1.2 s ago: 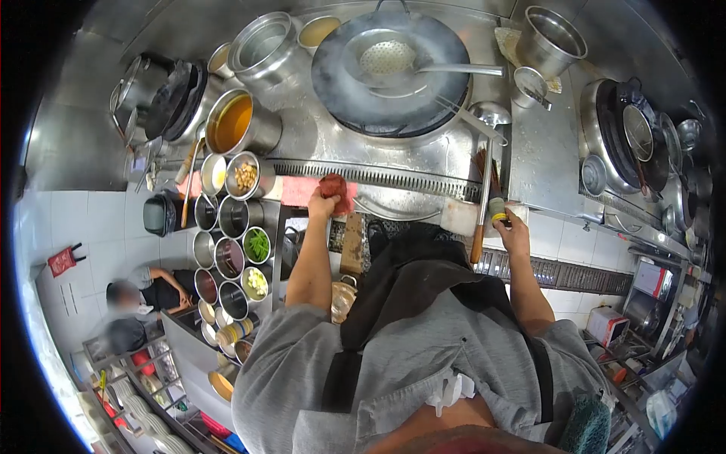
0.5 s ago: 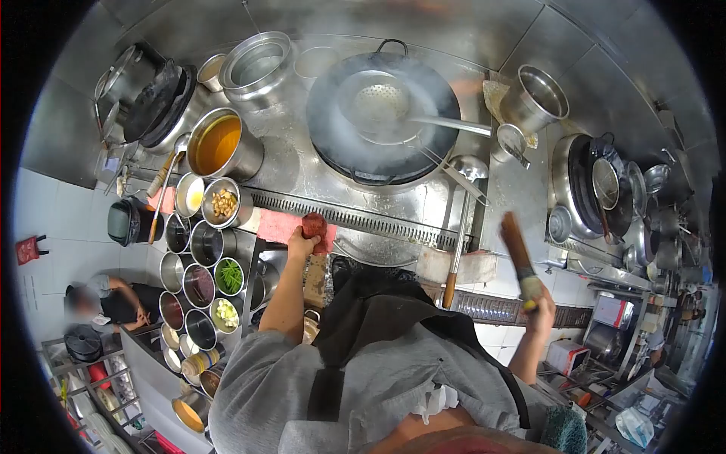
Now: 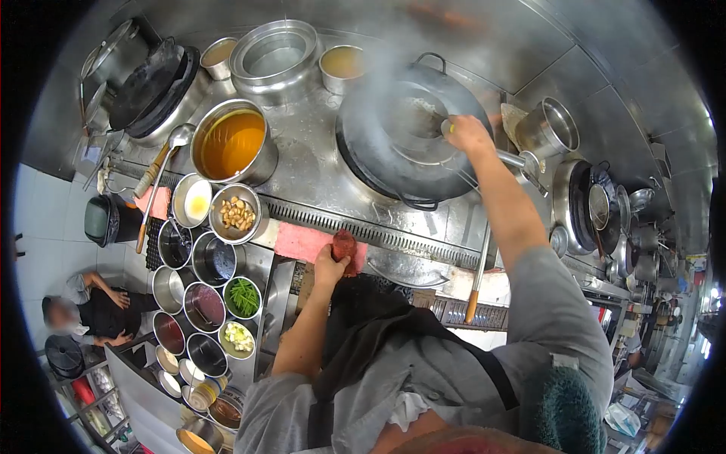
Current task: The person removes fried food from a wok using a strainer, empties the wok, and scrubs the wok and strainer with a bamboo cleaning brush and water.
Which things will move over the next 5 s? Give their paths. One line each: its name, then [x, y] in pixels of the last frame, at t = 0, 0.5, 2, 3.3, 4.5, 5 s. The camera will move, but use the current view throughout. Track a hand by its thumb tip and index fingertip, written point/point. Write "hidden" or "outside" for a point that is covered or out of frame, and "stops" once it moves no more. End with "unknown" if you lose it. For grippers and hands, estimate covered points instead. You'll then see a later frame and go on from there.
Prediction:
bamboo cleaning brush: [438, 124] [439, 99] [440, 131] [565, 190] [503, 188] [520, 207]
dark red cloth: [344, 247] [343, 248] [344, 248] [419, 146] [394, 135] [317, 212]
round straight-sided steel sieve: [417, 120] [417, 120] [417, 120] [420, 125] [403, 111] [315, 184]
left hand: [347, 258]/[336, 249] [346, 259]/[336, 248] [347, 260]/[337, 250] [411, 144]/[408, 139] [394, 133]/[396, 122] [309, 216]/[310, 208]
right hand: [449, 136]/[451, 123] [457, 111]/[458, 104] [453, 138]/[451, 121] [577, 221]/[579, 205] [514, 219]/[520, 198] [534, 245]/[538, 227]

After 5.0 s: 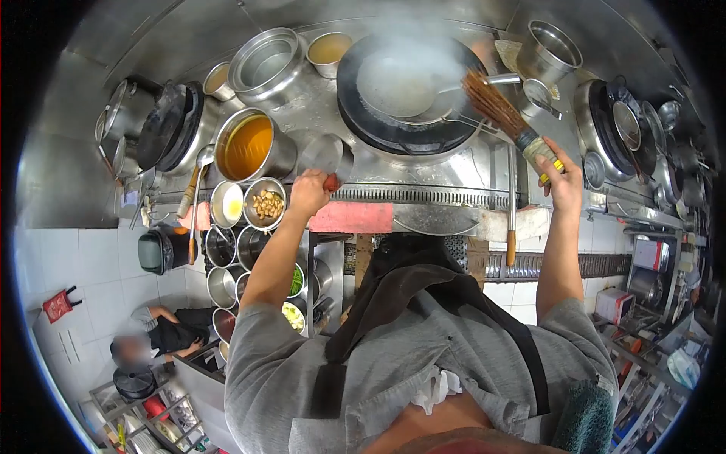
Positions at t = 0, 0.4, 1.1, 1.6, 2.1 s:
bamboo cleaning brush: [513, 124] [574, 167] [518, 207] [537, 184] [483, 194]
dark red cloth: [330, 182] [321, 177] [364, 214] [370, 215] [370, 215]
round straight-sided steel sieve: [327, 159] [331, 155] [342, 157] stops
left hand: [325, 188]/[325, 180] [322, 180]/[315, 176] [364, 212]/[337, 200] [487, 214]/[488, 209] [453, 218]/[450, 212]
right hand: [539, 159]/[541, 141] [588, 205]/[593, 191] [541, 229]/[541, 208] [554, 209]/[556, 191] [507, 213]/[500, 194]

